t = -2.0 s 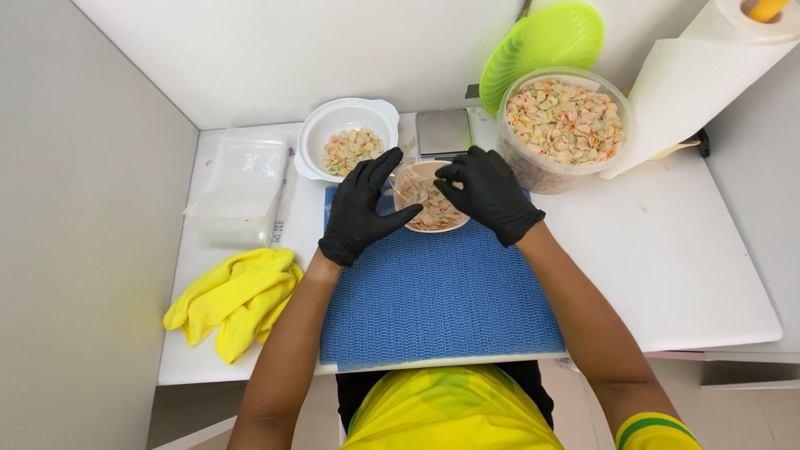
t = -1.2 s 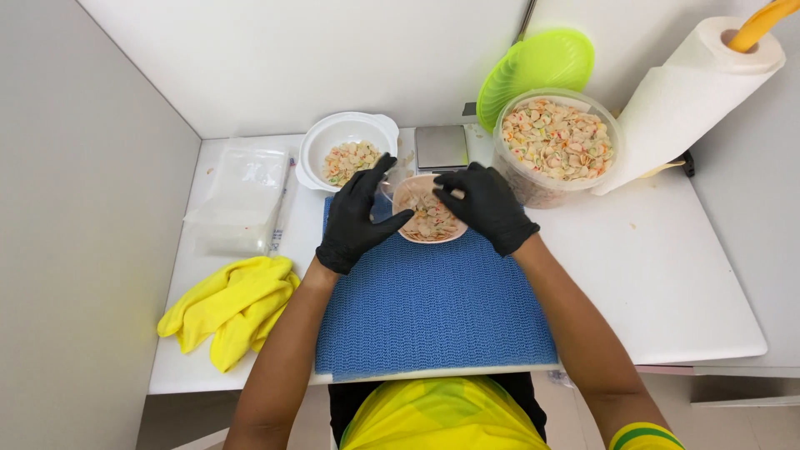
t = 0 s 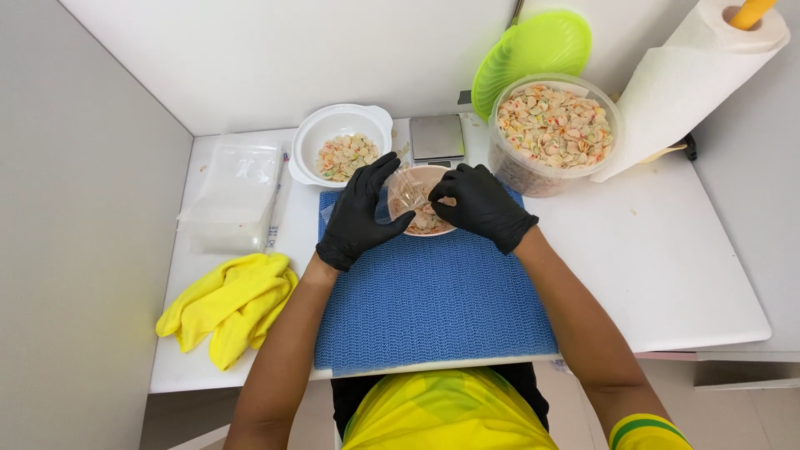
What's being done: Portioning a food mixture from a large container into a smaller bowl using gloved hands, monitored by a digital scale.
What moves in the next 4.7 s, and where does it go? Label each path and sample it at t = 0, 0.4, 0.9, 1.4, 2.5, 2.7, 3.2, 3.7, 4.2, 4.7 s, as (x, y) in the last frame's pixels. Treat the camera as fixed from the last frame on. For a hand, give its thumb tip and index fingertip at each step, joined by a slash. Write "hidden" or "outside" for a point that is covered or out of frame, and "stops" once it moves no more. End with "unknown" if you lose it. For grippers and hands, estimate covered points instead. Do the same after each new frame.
right hand: (434, 208)/(432, 204) (431, 208)/(428, 195) (438, 199)/(435, 177) (427, 207)/(427, 191) (428, 191)/(429, 189) (423, 167)/(418, 159) (430, 201)/(435, 198) (421, 205)/(429, 203) (427, 210)/(426, 204) (429, 206)/(431, 202)

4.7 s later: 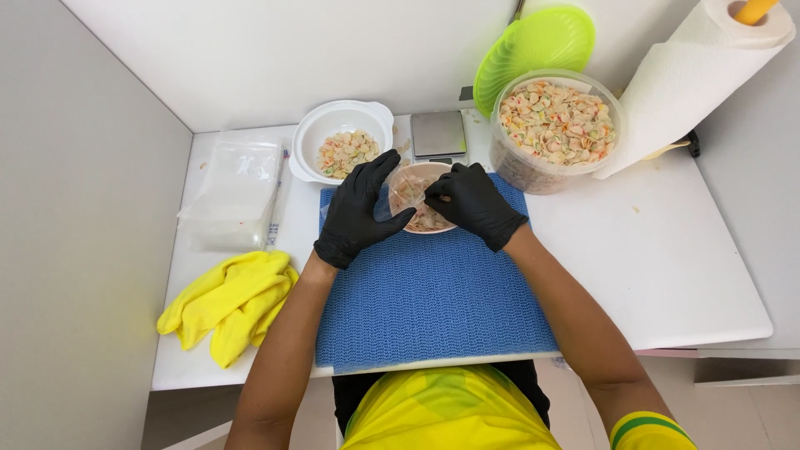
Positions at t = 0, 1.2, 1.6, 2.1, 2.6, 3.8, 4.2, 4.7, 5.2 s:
small clear plastic bag: (394, 190) (394, 192) (394, 190) (394, 190) (393, 191) (394, 192) (392, 192) (384, 189) (324, 196)
left hand: (416, 209)/(398, 155) (416, 211)/(399, 158) (416, 208)/(398, 153) (416, 209)/(398, 156) (416, 211)/(400, 157) (414, 211)/(398, 158) (415, 209)/(399, 156) (409, 204)/(390, 153) (288, 157)/(292, 114)
right hand: (430, 204)/(432, 199) (426, 166)/(427, 165) (432, 208)/(432, 203) (434, 176)/(435, 174) (427, 198)/(435, 193) (423, 171)/(431, 170) (425, 207)/(430, 203) (429, 203)/(429, 189) (434, 186)/(429, 179)

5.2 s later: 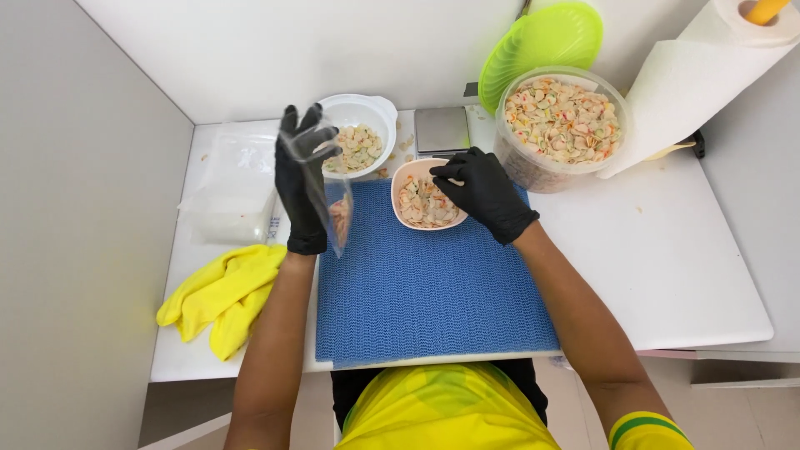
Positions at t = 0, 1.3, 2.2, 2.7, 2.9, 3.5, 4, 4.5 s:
small clear plastic bag: (328, 190) (395, 187) (395, 186) (371, 181) (383, 181) (396, 185) stops
left hand: (292, 149)/(297, 106) (418, 206)/(401, 149) (415, 205)/(400, 148) (386, 183)/(360, 129) (407, 200)/(381, 138) (419, 203)/(402, 148) stops
right hand: (438, 182)/(433, 175) (438, 171)/(438, 168) (437, 164)/(433, 155) (437, 200)/(437, 188) (434, 200)/(433, 196) (432, 202)/(429, 187) (436, 162)/(438, 159) (435, 197)/(435, 189)

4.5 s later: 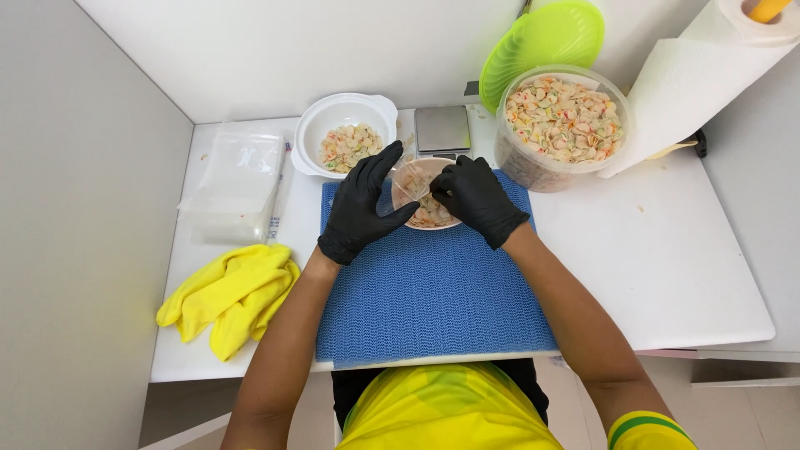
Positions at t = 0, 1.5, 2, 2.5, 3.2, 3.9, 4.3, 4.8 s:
small clear plastic bag: (396, 184) (388, 180) (398, 183) (396, 183) (397, 181) (384, 168) (358, 176) (395, 182)
left hand: (419, 201)/(401, 146) (413, 195)/(392, 141) (420, 201)/(402, 147) (419, 200)/(402, 146) (419, 201)/(401, 146) (403, 191)/(379, 136) (366, 172)/(330, 118) (418, 201)/(398, 144)
right hand: (435, 195)/(435, 188) (425, 205)/(427, 194) (428, 163)/(429, 164) (433, 189)/(437, 187) (434, 200)/(436, 193) (436, 161)/(434, 149) (420, 210)/(417, 202) (419, 210)/(425, 203)

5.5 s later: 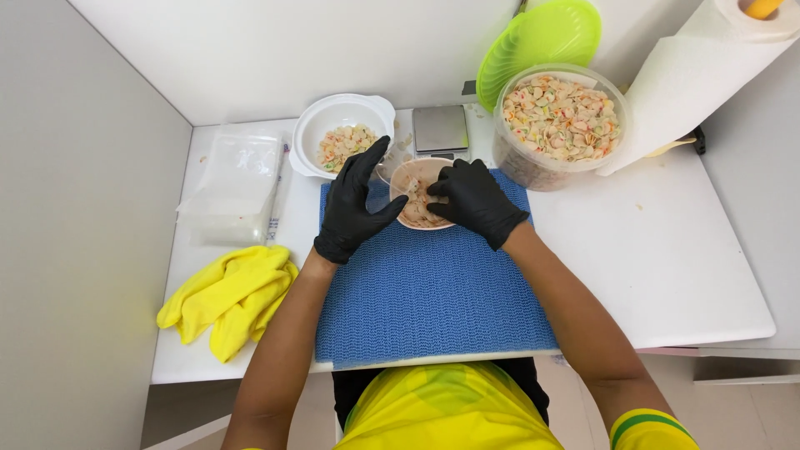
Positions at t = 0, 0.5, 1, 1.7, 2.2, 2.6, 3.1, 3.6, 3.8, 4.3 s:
small clear plastic bag: (382, 179) (386, 177) (337, 186) (396, 185) stops
left hand: (405, 194)/(384, 142) (407, 198)/(384, 143) (311, 152)/(301, 110) (420, 202)/(399, 149) stops
right hand: (432, 208)/(432, 197) (435, 154)/(431, 145) (416, 206)/(424, 204) (433, 157)/(432, 151) (427, 202)/(437, 197) (434, 180)/(436, 178) (433, 192)/(434, 186) (434, 207)/(432, 192) (434, 204)/(432, 196) (436, 180)/(436, 162)

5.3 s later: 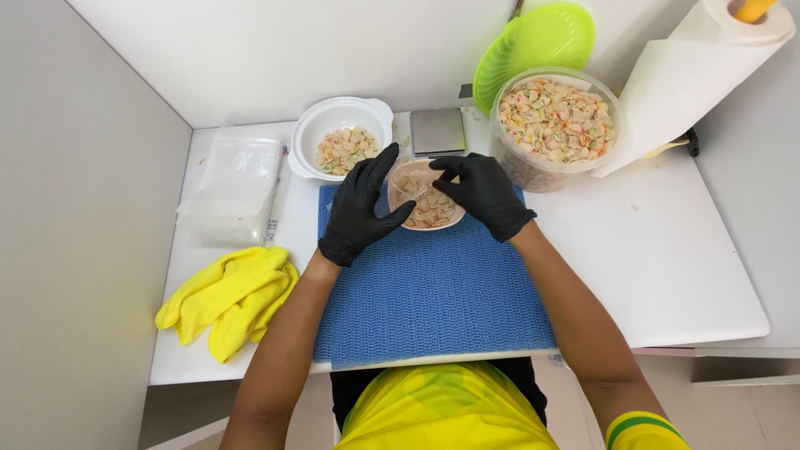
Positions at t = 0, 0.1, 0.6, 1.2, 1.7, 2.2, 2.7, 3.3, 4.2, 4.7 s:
small clear plastic bag: (392, 185) (393, 186) (389, 184) (387, 183) (333, 177) (388, 180) (400, 184) stops
left hand: (415, 200)/(396, 150) (415, 202)/(397, 151) (410, 201)/(389, 146) (409, 198)/(389, 145) (320, 175)/(283, 120) (410, 197)/(388, 145) (424, 203)/(394, 140) (417, 197)/(393, 136) (418, 198)/(396, 141) (419, 202)/(398, 145)
right hand: (435, 184)/(431, 164) (436, 160)/(437, 141) (430, 203)/(428, 195) (431, 198)/(432, 187) (434, 176)/(428, 160) (438, 178)/(431, 165) (431, 188)/(432, 183) (439, 192)/(437, 182) (431, 201)/(430, 194) (438, 182)/(433, 156)

